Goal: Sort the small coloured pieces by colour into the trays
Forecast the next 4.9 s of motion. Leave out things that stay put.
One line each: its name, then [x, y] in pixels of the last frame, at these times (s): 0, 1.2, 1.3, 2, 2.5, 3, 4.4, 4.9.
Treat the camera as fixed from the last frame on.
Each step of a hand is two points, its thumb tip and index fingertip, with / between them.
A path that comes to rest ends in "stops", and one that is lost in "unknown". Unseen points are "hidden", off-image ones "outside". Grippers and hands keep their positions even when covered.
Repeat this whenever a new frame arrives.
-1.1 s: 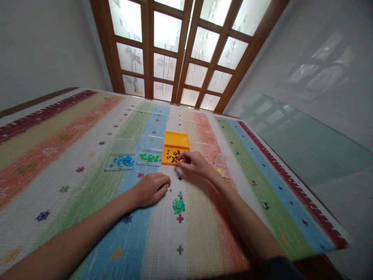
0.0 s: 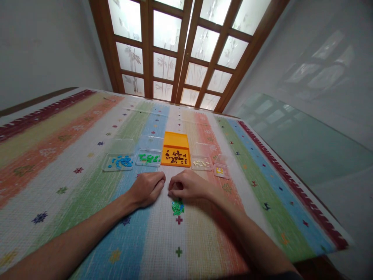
small blue piece: hidden hidden hidden [178, 190] [176, 186] [122, 154] hidden hidden
small blue piece: hidden hidden hidden hidden hidden hidden [181, 204] [172, 184]
left hand: [163, 181]/[163, 187] [164, 184]/[165, 188] [164, 184]/[165, 188] [173, 191]/[175, 188] [170, 186]/[170, 187] [123, 155]/[120, 155] [176, 206]/[177, 200] [166, 186]/[170, 184]
right hand: [172, 194]/[171, 193] [181, 172]/[178, 171] [183, 180]/[179, 180] [179, 193]/[178, 194] [179, 189]/[176, 190] [188, 208]/[181, 206] [186, 207]/[181, 207] [180, 195]/[175, 192]

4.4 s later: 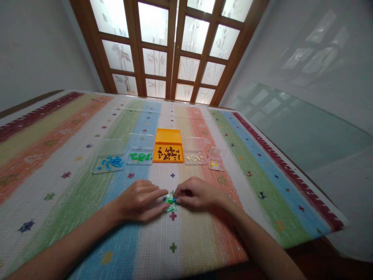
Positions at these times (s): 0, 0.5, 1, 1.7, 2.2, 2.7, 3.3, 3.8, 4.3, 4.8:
small blue piece: [174, 200] [162, 181] [112, 155] hidden hidden hidden hidden hidden hidden hidden
small cream piece: hidden hidden [174, 194] [173, 185] [180, 165] [184, 156] hidden hidden hidden hidden
left hand: [167, 203]/[168, 196] [156, 184]/[160, 181] [110, 155]/[107, 156] [119, 157]/[116, 161] [155, 194]/[158, 195] [162, 201]/[161, 206] [162, 203]/[164, 205] [163, 204]/[163, 208] [124, 163]/[123, 164] [113, 159]/[112, 163]
right hand: [179, 203]/[175, 204] [171, 191]/[168, 189] [181, 196]/[173, 195] [177, 186]/[174, 188] [181, 167]/[181, 172] [185, 158]/[180, 155] [180, 173]/[177, 173] [172, 184]/[169, 185] [167, 196]/[165, 196] [165, 197]/[165, 199]

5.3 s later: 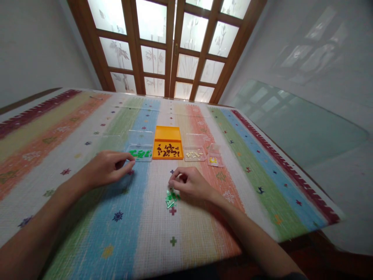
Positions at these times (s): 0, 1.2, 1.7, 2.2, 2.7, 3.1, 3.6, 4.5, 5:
bunch of small green pieces: [171, 199] [171, 199] [172, 198] [170, 195] [170, 193] [168, 189] [166, 187] stops
left hand: [133, 164]/[133, 166] [161, 195]/[162, 192] [169, 201]/[169, 197] [164, 192]/[168, 184] [175, 202]/[178, 178] [164, 204]/[172, 171] [161, 187]/[160, 186] [160, 185]/[164, 185] [161, 189]/[164, 181]
right hand: [171, 183]/[172, 186] [194, 167]/[187, 166] [177, 203]/[174, 193] [177, 189]/[174, 190] [189, 187]/[181, 186] [182, 202]/[180, 189] [173, 190]/[174, 187] [179, 186]/[176, 186] [178, 185]/[180, 186]

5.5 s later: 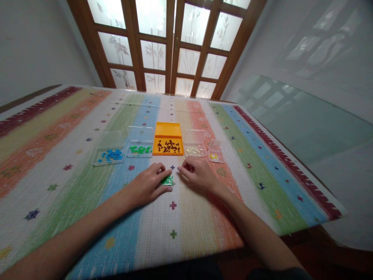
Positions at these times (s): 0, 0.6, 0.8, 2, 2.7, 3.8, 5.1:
left hand: [171, 187]/[173, 175] [164, 181]/[169, 183] [161, 177]/[167, 180] [157, 169]/[165, 165] [157, 173]/[166, 172] [133, 144]/[137, 142] [150, 161]/[154, 159]
right hand: [179, 168]/[185, 173] [179, 169]/[185, 174] [179, 169]/[184, 174] [178, 172]/[183, 177] [172, 185]/[172, 179] [169, 185]/[167, 183] [173, 176]/[173, 179]

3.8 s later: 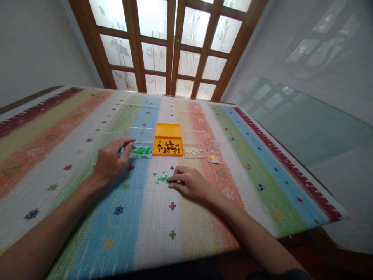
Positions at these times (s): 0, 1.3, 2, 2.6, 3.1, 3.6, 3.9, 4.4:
left hand: [133, 145]/[137, 143] [150, 161]/[154, 159] [139, 147]/[144, 145] [157, 177]/[157, 176] [146, 158]/[146, 161] [159, 172]/[161, 164] [175, 183]/[175, 176] [167, 177]/[170, 179]
right hand: [169, 186]/[167, 184] [173, 177]/[172, 180] [172, 177]/[172, 180] [179, 179]/[174, 181] [180, 177]/[178, 179] [176, 174]/[177, 177] [169, 173]/[172, 179] [168, 175]/[169, 178]

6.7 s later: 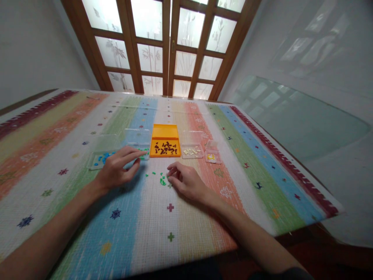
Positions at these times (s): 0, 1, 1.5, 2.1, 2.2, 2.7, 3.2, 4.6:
left hand: [139, 160]/[148, 154] [156, 178]/[162, 176] [165, 183]/[170, 178] [162, 181]/[167, 185] [161, 181]/[167, 184] [163, 183]/[172, 186] [164, 184]/[166, 188] [162, 180]/[165, 183]
right hand: [170, 178]/[167, 173] [167, 179]/[166, 179] [172, 173]/[169, 175] [172, 174]/[170, 176] [171, 174]/[170, 177] [176, 171]/[174, 173] [175, 171]/[173, 174] [171, 175]/[169, 179]

